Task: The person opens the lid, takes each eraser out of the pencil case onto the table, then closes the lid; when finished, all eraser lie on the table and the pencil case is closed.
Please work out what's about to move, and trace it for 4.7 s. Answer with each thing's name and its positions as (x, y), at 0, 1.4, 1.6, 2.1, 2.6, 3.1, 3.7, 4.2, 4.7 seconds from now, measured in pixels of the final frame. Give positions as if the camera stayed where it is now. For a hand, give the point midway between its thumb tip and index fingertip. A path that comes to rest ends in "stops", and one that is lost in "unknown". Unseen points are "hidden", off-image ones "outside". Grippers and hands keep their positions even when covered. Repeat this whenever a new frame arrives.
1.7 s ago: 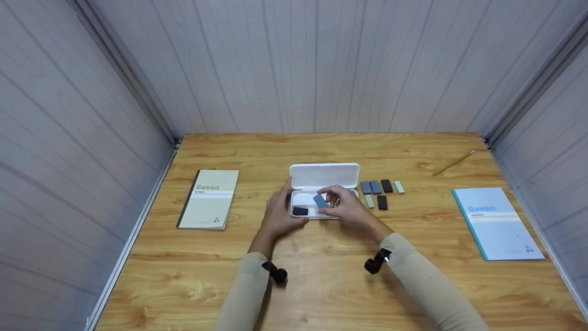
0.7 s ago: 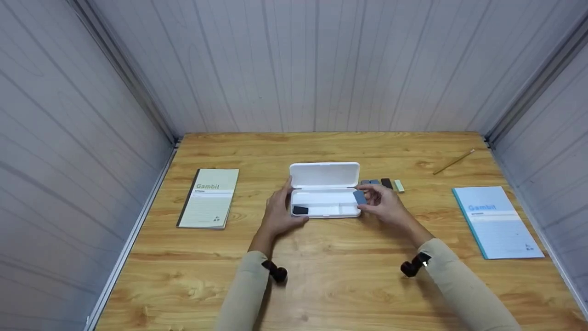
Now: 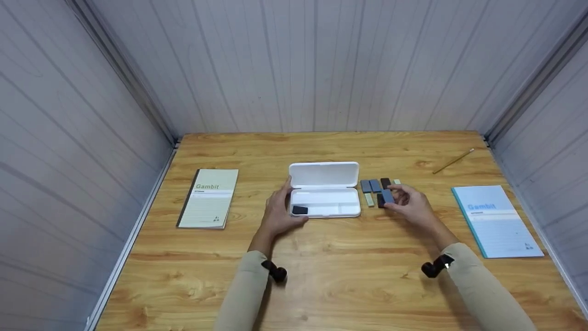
right hand: (383, 194) (391, 195) (391, 194) (381, 194) (355, 198) (329, 199) (311, 204) (305, 208) (301, 210)

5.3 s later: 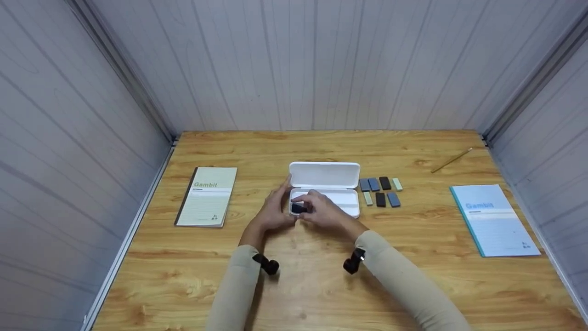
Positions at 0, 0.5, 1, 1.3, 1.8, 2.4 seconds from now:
black eraser: (299, 208) (300, 208) (305, 200) (312, 199) (321, 198) (346, 195)
right hand: (293, 207) (294, 208) (300, 201) (307, 199) (316, 199) (341, 196)

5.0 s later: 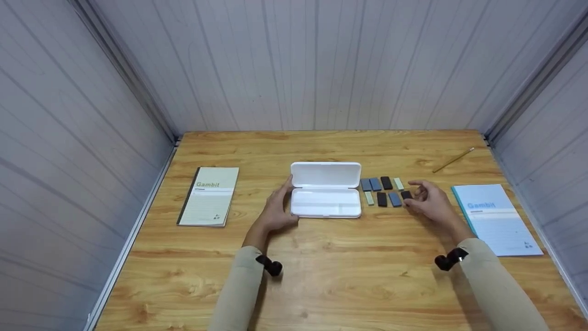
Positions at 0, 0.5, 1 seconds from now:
right hand: (403, 190) (388, 181) (366, 170)

